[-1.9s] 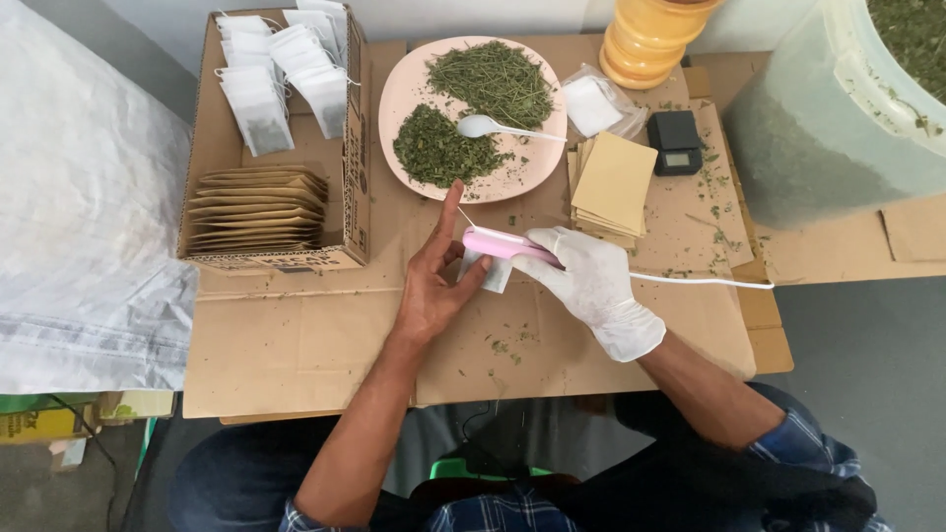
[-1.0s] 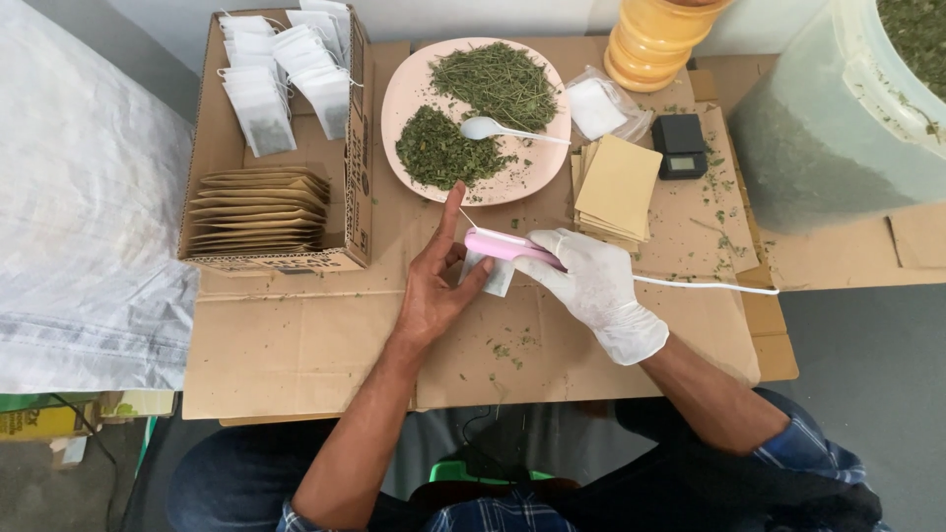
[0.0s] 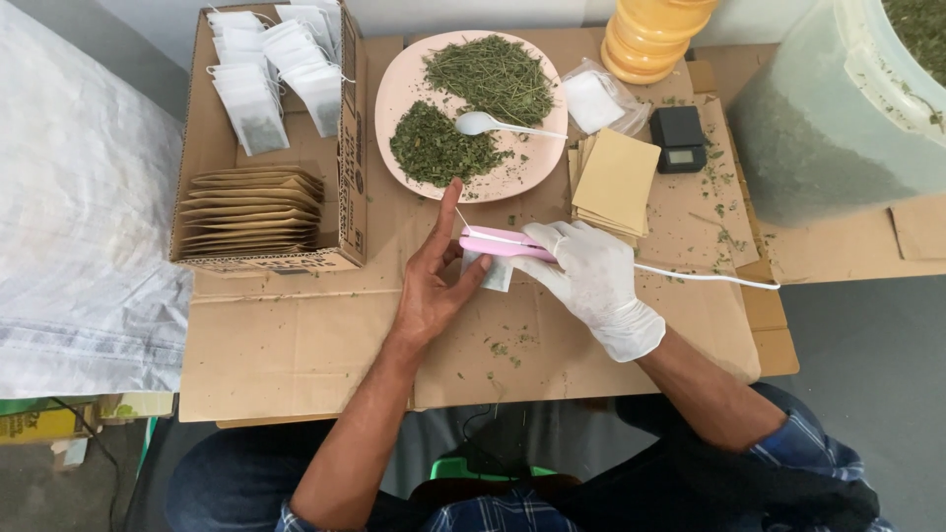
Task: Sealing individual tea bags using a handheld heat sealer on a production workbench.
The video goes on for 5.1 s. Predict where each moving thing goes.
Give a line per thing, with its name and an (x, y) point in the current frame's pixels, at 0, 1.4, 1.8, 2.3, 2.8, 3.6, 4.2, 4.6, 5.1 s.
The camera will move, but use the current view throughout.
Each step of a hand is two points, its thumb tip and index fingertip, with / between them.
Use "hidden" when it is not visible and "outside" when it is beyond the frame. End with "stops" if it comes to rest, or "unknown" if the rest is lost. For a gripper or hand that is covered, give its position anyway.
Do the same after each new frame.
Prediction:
pink handheld heat sealer: (528, 247) (533, 249) (562, 237) (570, 266) (565, 272) (570, 281) stops
white tea bag with string: (488, 266) (490, 266) (476, 246) (465, 239) (467, 239) (472, 240) (473, 240) (470, 242) (444, 234)
brown paper envelope: (616, 177) (616, 177) (616, 177) (616, 177) (616, 177) (611, 182) (616, 197) (621, 186) (595, 188)
left hand: (490, 257)/(452, 185) (491, 259)/(454, 185) (474, 249)/(431, 177) (459, 242)/(412, 177) (459, 242)/(416, 176) (465, 241)/(425, 173) (463, 242)/(426, 174) (460, 244)/(422, 177) (431, 241)/(374, 172)
right hand: (517, 259)/(529, 239) (520, 262)/(531, 235) (550, 243)/(563, 205) (555, 286)/(570, 244) (547, 284)/(565, 239) (587, 237)/(598, 197) (612, 229)/(619, 216) (617, 219)/(620, 211) (631, 208)/(618, 201)

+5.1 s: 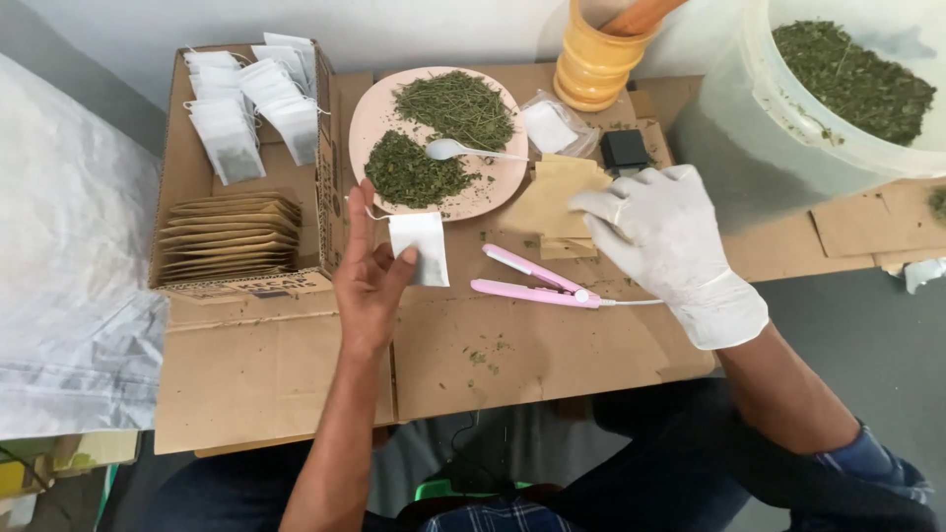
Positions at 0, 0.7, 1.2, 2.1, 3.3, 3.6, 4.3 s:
white tea bag with string: (420, 248) (470, 284) (479, 269) (507, 241) (503, 256) stops
brown paper envelope: (554, 201) (453, 318) (478, 305) (465, 301) (461, 314) (465, 317) (452, 309)
left hand: (407, 256)/(353, 193) (467, 284)/(453, 196) (477, 285)/(434, 180) (473, 273)/(486, 229) (464, 279)/(476, 229) (470, 289)/(485, 232) (473, 254)/(484, 242)
right hand: (587, 217)/(575, 212) (493, 263)/(485, 269) (480, 251)/(479, 238) (514, 227)/(500, 164) (516, 245)/(496, 182) (500, 260)/(475, 199) (511, 254)/(486, 197)

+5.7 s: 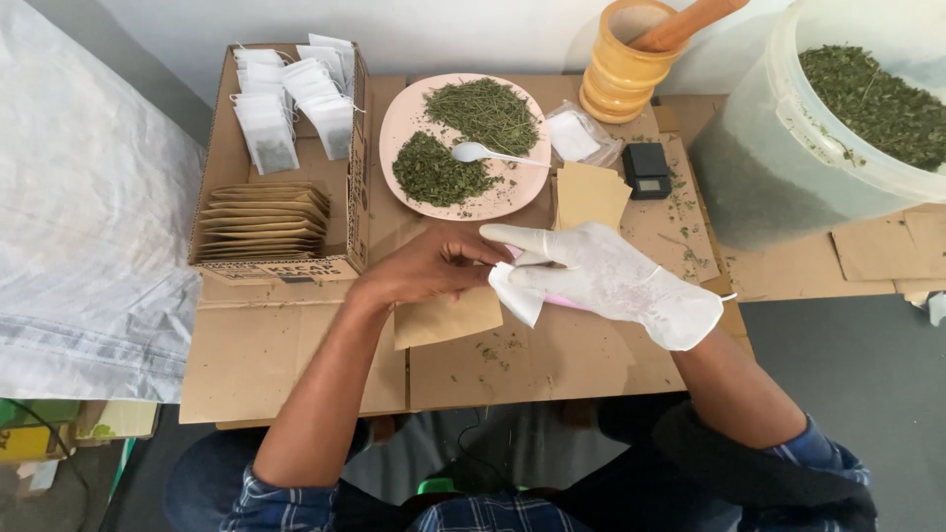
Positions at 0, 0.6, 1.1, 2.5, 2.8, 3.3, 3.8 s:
white tea bag with string: (519, 293) (521, 274) (513, 233) (505, 234) (515, 252) (512, 249) (508, 275)
brown paper envelope: (448, 310) (453, 310) (444, 274) (465, 278) (461, 265) (463, 259) (490, 251)
left hand: (499, 282)/(516, 267) (491, 258)/(509, 245) (424, 234)/(409, 175) (450, 240)/(448, 192) (440, 224)/(435, 175) (434, 222)/(436, 173) (473, 227)/(499, 190)
right hand: (515, 275)/(486, 226) (517, 257)/(499, 244) (526, 215)/(524, 204) (497, 222)/(484, 196) (498, 228)/(486, 221) (512, 218)/(495, 217) (508, 238)/(501, 229)

